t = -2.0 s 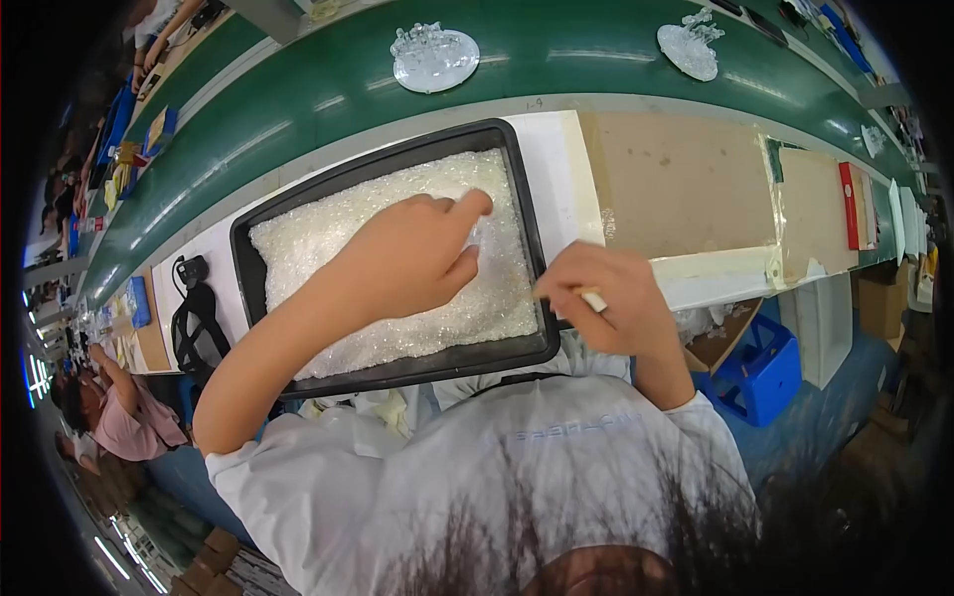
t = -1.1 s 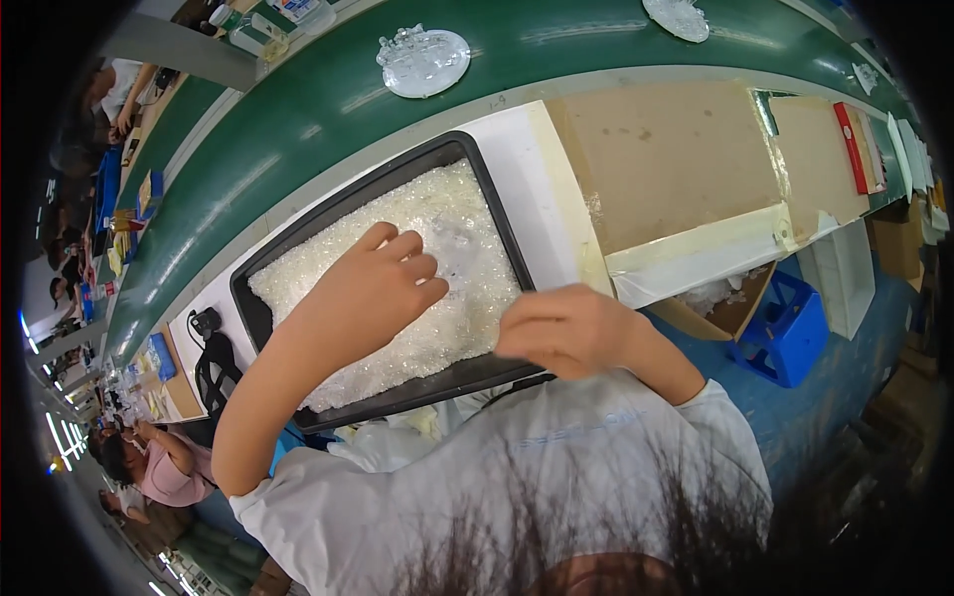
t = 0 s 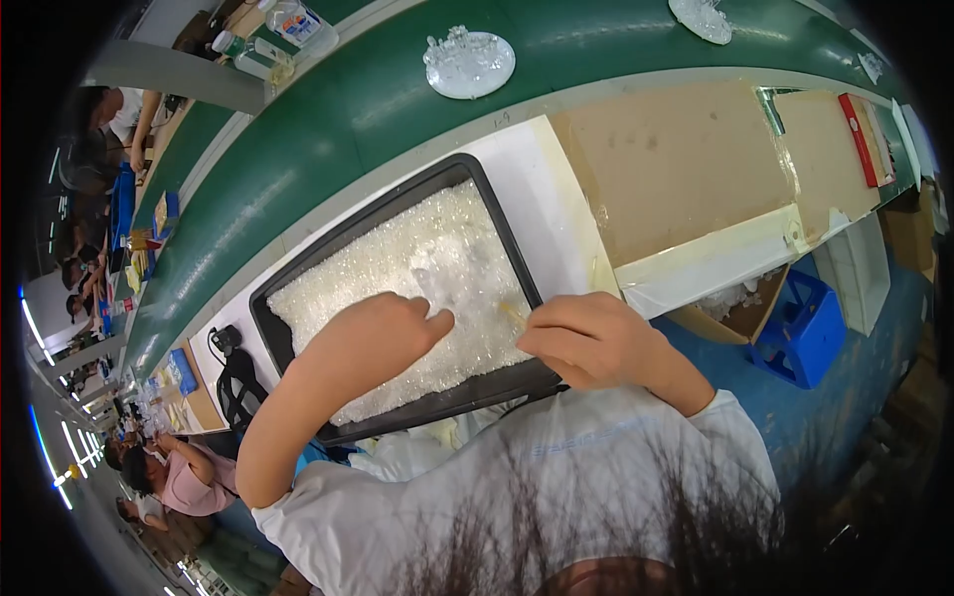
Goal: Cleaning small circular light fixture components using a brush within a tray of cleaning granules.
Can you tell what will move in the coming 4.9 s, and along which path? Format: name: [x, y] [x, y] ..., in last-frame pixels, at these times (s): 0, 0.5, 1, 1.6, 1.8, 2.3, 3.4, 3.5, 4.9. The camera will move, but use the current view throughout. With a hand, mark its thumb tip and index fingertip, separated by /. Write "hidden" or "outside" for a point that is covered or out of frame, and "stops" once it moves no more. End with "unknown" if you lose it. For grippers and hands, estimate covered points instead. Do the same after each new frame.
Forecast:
thin yellow-handled brush: [528, 326] [545, 345] [558, 355] [583, 353] [597, 346] [544, 303] [281, 264] [286, 259] hidden
white disc fixture with clear ornament: [459, 280] [465, 305] [479, 317] stops
white disc fixture with clear ornament: [470, 64] [470, 64] [470, 64] [512, 60] [437, 140] [391, 306] stops
white disc fixture with clear ornament: hidden hidden [337, 382] [337, 382] [337, 382] [337, 382] [337, 382] [337, 382] [332, 353]
left hand: [404, 336]/[428, 317] [416, 365]/[439, 346] [478, 118]/[445, 79] [485, 48]/[452, 52] [369, 121]/[350, 135] [359, 296]/[331, 302] [357, 315]/[327, 299] [353, 315]/[319, 293] [293, 351]/[302, 357]
right hand: [541, 345]/[528, 341] [559, 353]/[550, 353] [560, 358]/[556, 355] [592, 349]/[586, 345] [621, 341]/[609, 330] [582, 269]/[564, 261] [278, 272]/[289, 267] [281, 272]/[291, 266] [318, 273]/[305, 258]

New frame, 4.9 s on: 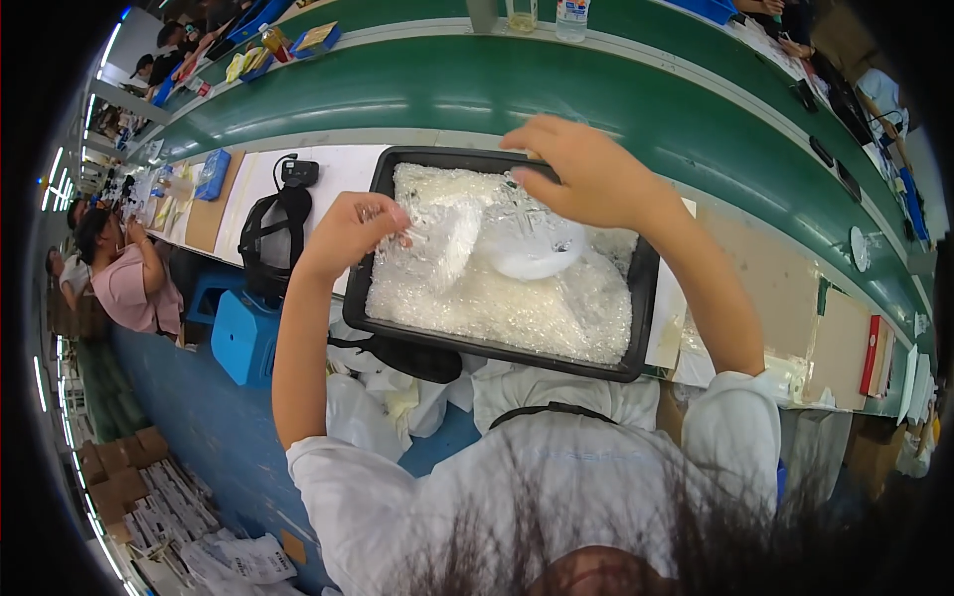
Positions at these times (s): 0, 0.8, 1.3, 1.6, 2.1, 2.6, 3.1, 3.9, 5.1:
thin yellow-handled brush: hidden [550, 217] [599, 212] [611, 216] [592, 209] [593, 207] [657, 204] [699, 353] hidden
white disc fixture with clear ornament: [532, 238] [507, 235] [493, 244] [496, 240] [486, 233] [487, 239] [504, 242] stops
white disc fixture with clear ornament: [447, 243] [423, 235] [416, 221] [426, 224] [436, 193] [450, 178] [476, 170] [489, 167] [472, 175]
left hand: [402, 215]/[401, 229] [418, 261]/[404, 262] [447, 260]/[426, 271] [456, 271]/[440, 280] [440, 246]/[428, 240] [427, 252]/[430, 237] [411, 231]/[427, 212] [413, 217]/[428, 198] [409, 222]/[403, 219]
right hand: [526, 169]/[517, 151] [507, 227]/[509, 205] [513, 258]/[532, 247] [521, 262]/[537, 253] [523, 262]/[526, 258] [528, 267]/[535, 258] [566, 250]/[575, 240] [630, 305]/[638, 292] [501, 357]/[521, 345]

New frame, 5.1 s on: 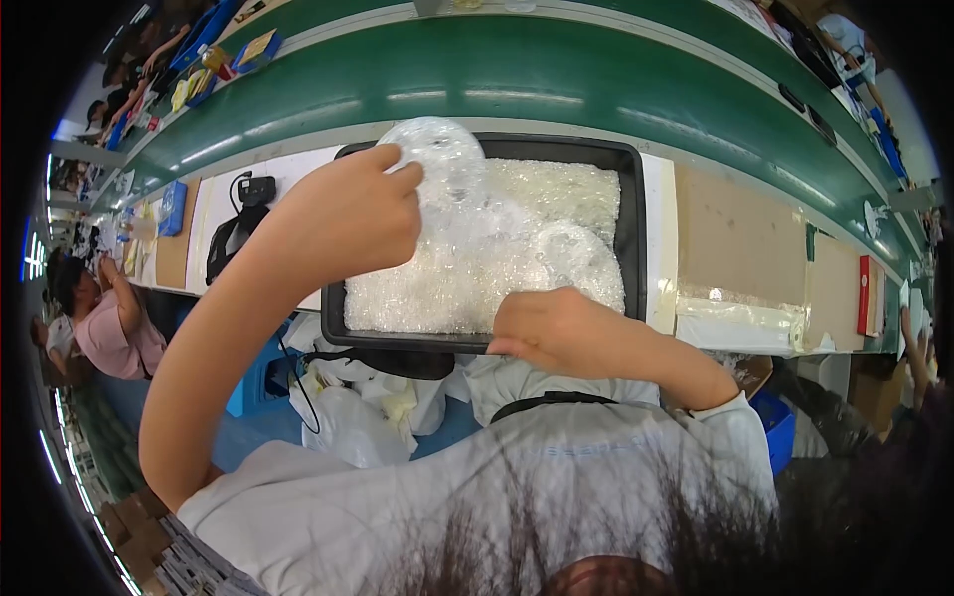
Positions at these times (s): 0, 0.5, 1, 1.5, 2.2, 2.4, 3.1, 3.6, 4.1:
thin yellow-handled brush: hidden [520, 281] [523, 291] [527, 300] [529, 306] [529, 307] [542, 327] [532, 325] [540, 328]
white disc fixture with clear ornament: [435, 164] [383, 230] [375, 219] [396, 262] [406, 209] [411, 213] [431, 229] [387, 239] [372, 246]
left hand: [375, 224]/[368, 222] [335, 259]/[336, 255] [473, 264]/[485, 214] [445, 233]/[455, 234] [467, 236]/[462, 218] [445, 234]/[445, 229] [443, 212]/[434, 167] [377, 260]/[337, 247] [366, 279]/[330, 254]
right hand: [494, 352]/[513, 336] [509, 337]/[534, 328] [523, 360]/[543, 347] [510, 356]/[536, 345] [517, 361]/[543, 354] [513, 359]/[545, 354] [531, 375]/[555, 367] [540, 369]/[553, 358] [554, 369]/[561, 359]

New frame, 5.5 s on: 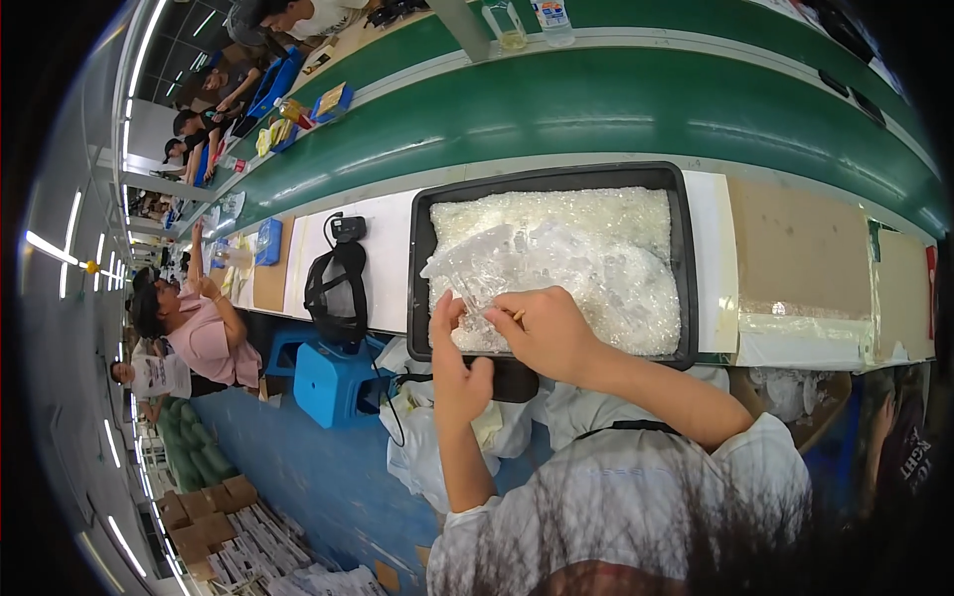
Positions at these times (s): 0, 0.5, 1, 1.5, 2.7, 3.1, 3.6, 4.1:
thin yellow-handled brush: hidden hidden [528, 288] [495, 291] [524, 269] [522, 267] [472, 275] [453, 252]
white disc fixture with clear ornament: [473, 264] [445, 265] [448, 265] [451, 269] [446, 282] [436, 284] [463, 272] [458, 268]
left hand: [482, 344]/[446, 297] [447, 303]/[426, 311] [445, 302]/[411, 310] [426, 306]/[401, 297] [402, 284]/[398, 277] [394, 289]/[393, 263] [430, 303]/[396, 276] [398, 298]/[392, 281]
right hand: [491, 317]/[502, 324] [511, 352]/[506, 342] [559, 333]/[540, 312] [539, 325]/[520, 306] [550, 324]/[533, 293] [545, 314]/[530, 285] [500, 318]/[486, 299] [487, 298]/[473, 283]

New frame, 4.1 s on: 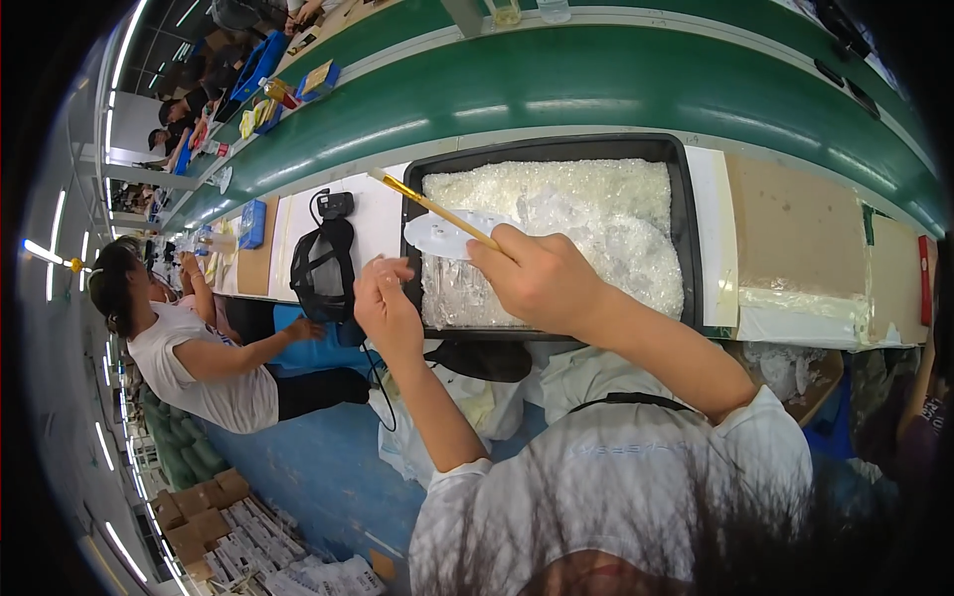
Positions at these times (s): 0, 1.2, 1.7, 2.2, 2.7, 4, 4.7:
thin yellow-handled brush: [453, 219] [415, 253] [494, 247] [506, 254] [533, 218] [530, 227] [623, 74]
white disc fixture with clear ornament: [459, 235] [462, 221] [396, 235] [413, 234] [413, 234] [448, 234] [485, 234]
left hand: [393, 270]/[386, 253] [461, 275]/[448, 242] [403, 290]/[394, 245] [416, 279]/[408, 250] [404, 269]/[404, 247] [404, 240]/[416, 202] [441, 234]/[449, 189]
right hand: [488, 267]/[475, 250] [471, 273]/[459, 249] [521, 289]/[522, 281] [528, 295]/[545, 297] [526, 304]/[548, 307] [581, 257]/[602, 263] [623, 166]/[653, 174]

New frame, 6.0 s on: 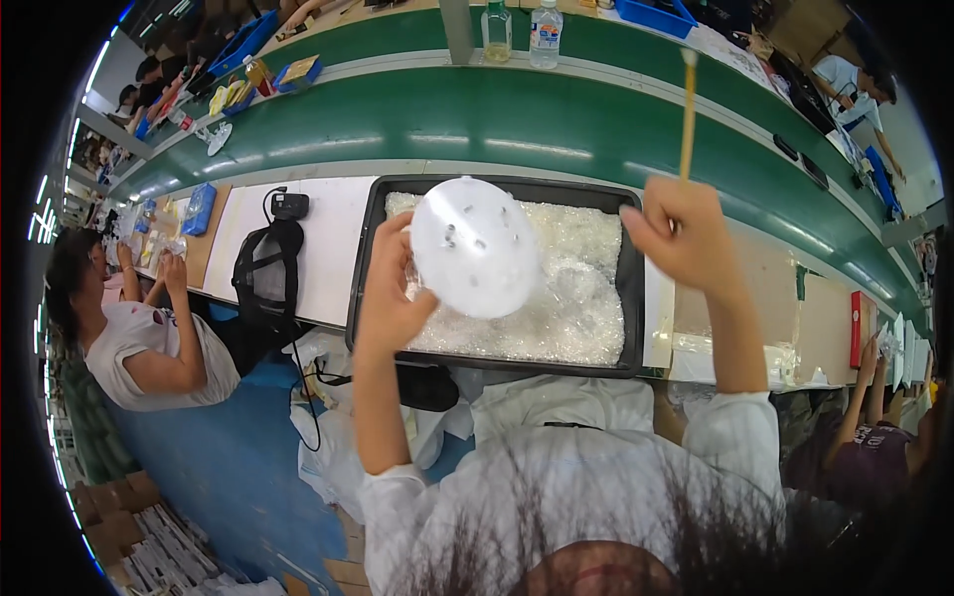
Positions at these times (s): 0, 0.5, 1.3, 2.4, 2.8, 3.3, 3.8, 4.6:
thin yellow-handled brush: [687, 137] [661, 152] [610, 181] [573, 162] [506, 267] [555, 127] [496, 246] [500, 132]
white disc fixture with clear ornament: [474, 247] [470, 259] [442, 233] [430, 250] [415, 245] [393, 277] [424, 290] [474, 251]
left hand: [441, 287]/[436, 241] [479, 303]/[436, 266] [457, 286]/[405, 269] [423, 293]/[392, 248] [393, 263]/[387, 217] [341, 237]/[386, 219] [403, 235]/[417, 229] [459, 283]/[456, 233]
right hand: [628, 215]/[667, 230] [546, 364]/[588, 369] [511, 326]/[548, 329] [545, 329]/[574, 330] [554, 310]/[574, 311] [551, 249]/[574, 252] [552, 247]/[572, 247] [502, 269]/[502, 245]

